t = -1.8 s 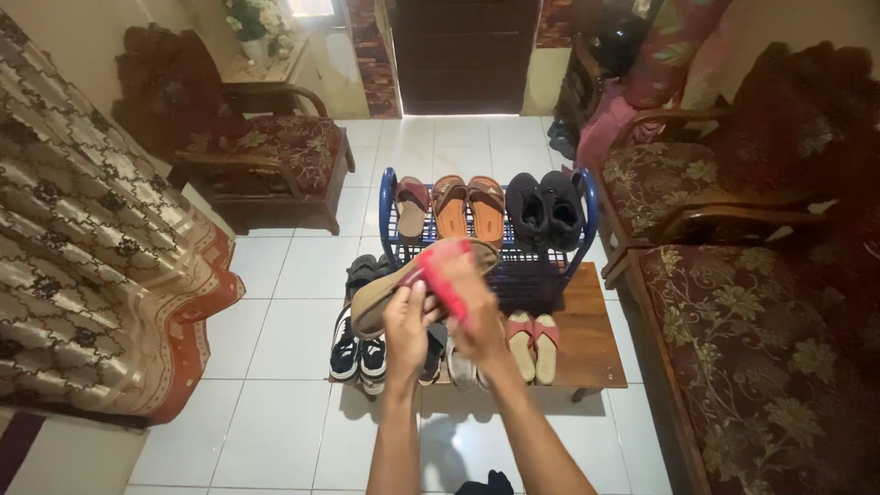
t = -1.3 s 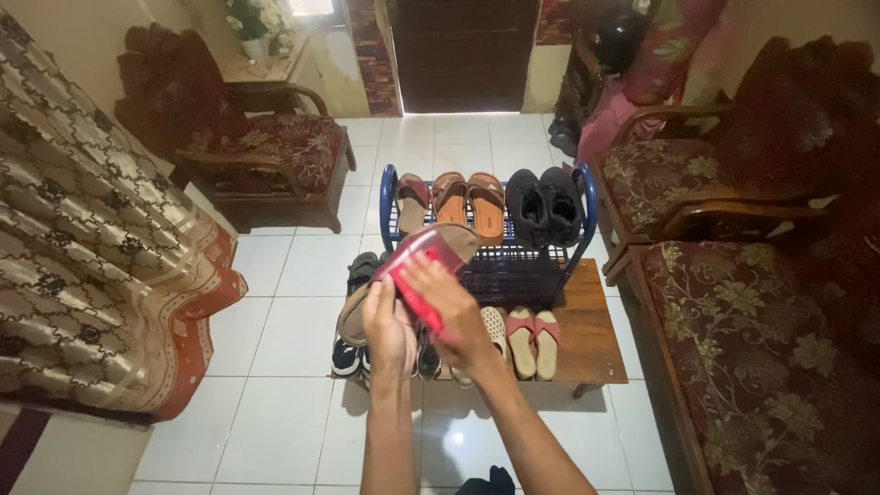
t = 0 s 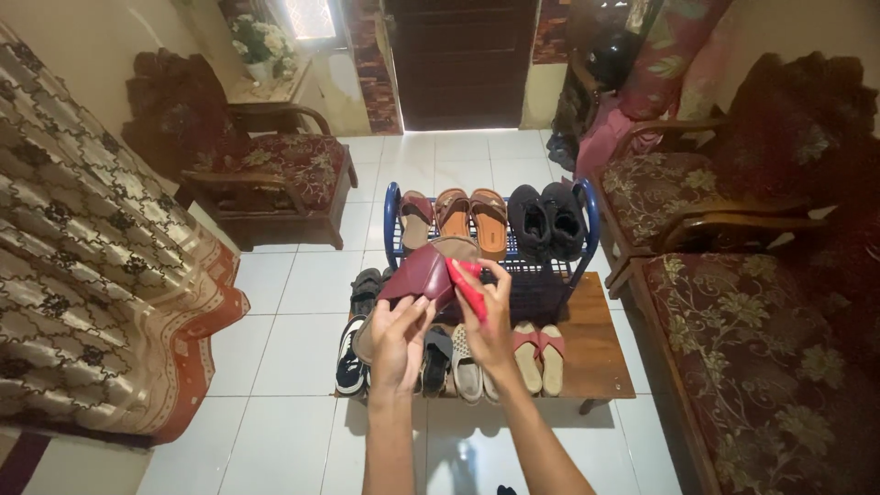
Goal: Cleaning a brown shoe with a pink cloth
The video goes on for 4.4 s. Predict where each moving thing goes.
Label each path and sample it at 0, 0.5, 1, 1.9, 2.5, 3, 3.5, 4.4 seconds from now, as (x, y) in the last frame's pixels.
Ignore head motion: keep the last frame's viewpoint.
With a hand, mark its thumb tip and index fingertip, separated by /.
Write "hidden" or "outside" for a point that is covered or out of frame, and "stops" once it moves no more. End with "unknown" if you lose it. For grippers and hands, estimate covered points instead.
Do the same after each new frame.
maroon sandal with tan sole: (417, 289) (431, 292) (424, 267) (434, 297) (433, 304) (439, 302) (444, 300) (422, 271)
pink cloth: (467, 287) (465, 293) (438, 306) (457, 281) (452, 291) (458, 282) (474, 268) (433, 304)
left hand: (417, 299)/(407, 279) (440, 318)/(435, 295) (410, 277)/(420, 260) (378, 289)/(422, 272) (363, 289)/(419, 268) (369, 291)/(422, 272) (370, 292)/(426, 269) (378, 302)/(413, 276)
right hand: (461, 292)/(461, 265) (466, 302)/(449, 268) (432, 308)/(430, 279) (453, 289)/(448, 261) (455, 293)/(446, 261) (459, 285)/(453, 252) (474, 266)/(468, 235) (432, 303)/(422, 275)

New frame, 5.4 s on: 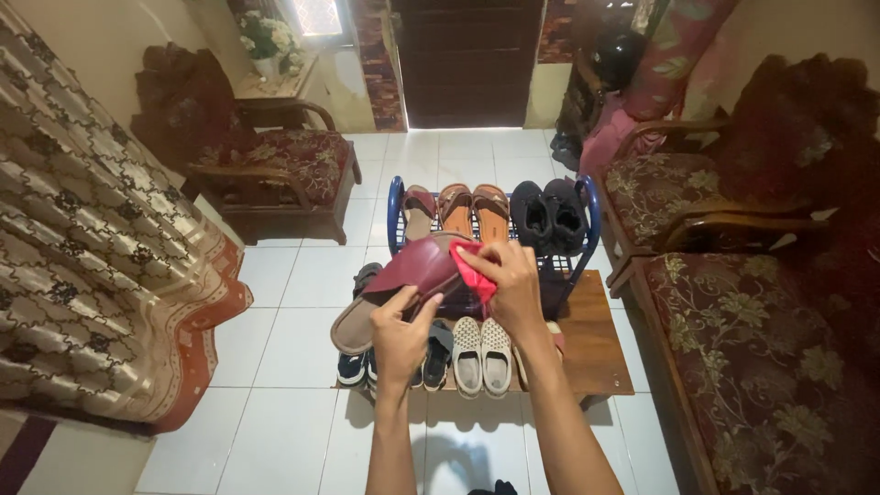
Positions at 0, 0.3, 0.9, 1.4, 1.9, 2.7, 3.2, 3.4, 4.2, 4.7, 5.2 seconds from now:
maroon sandal with tan sole: (408, 286) (407, 288) (405, 286) (405, 292) (409, 297) (413, 295) (407, 286) (409, 284) (417, 274) (420, 257) (427, 262)
pink cloth: (473, 269) (473, 268) (485, 265) (481, 269) (481, 263) (487, 262) (487, 282) (508, 268) (488, 267) (451, 290) (454, 276)
left hand: (437, 297)/(431, 289) (439, 296)/(431, 287) (431, 300)/(427, 287) (431, 304)/(426, 293) (438, 308)/(435, 300) (442, 313)/(439, 305) (427, 297)/(421, 283) (427, 301)/(421, 286) (414, 287)/(403, 266) (406, 264)/(405, 244) (417, 271)/(416, 253)
right hand: (470, 274)/(461, 252) (469, 270)/(460, 251) (479, 266)/(475, 242) (475, 267)/(473, 246) (479, 256)/(479, 235) (477, 251)/(468, 232) (477, 270)/(478, 266) (502, 261)/(502, 254) (488, 269)/(483, 238) (445, 304)/(449, 259) (457, 287)/(455, 245)

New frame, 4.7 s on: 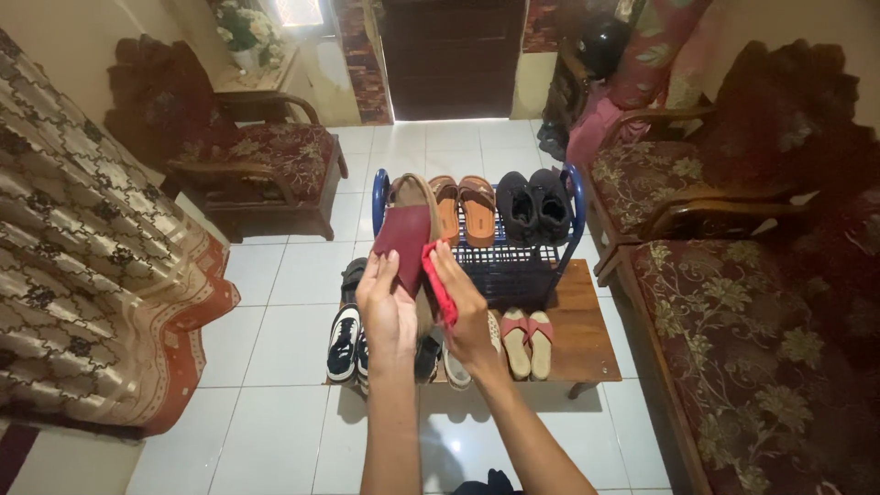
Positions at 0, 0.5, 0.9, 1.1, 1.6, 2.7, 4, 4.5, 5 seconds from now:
maroon sandal with tan sole: (408, 247) (416, 252) (416, 253) (420, 260) (389, 252) (412, 273) (422, 274) stops
pink cloth: (439, 281) (442, 266) (442, 251) (442, 242) (476, 274) (490, 252) (422, 280) (466, 271) (487, 267)
left hand: (394, 254)/(392, 234) (405, 261)/(405, 243) (415, 267)/(414, 252) (421, 268)/(418, 258) (379, 263)/(374, 262) (389, 274)/(386, 272) (399, 278)/(398, 279) (392, 275)/(389, 273) (397, 274)/(395, 279)
right hand: (433, 295)/(436, 249) (446, 277)/(442, 234) (435, 265)/(441, 222) (438, 253)/(440, 210) (474, 283)/(465, 255) (479, 259)/(476, 230) (424, 294)/(415, 259) (467, 275)/(456, 243) (489, 272)/(478, 242)

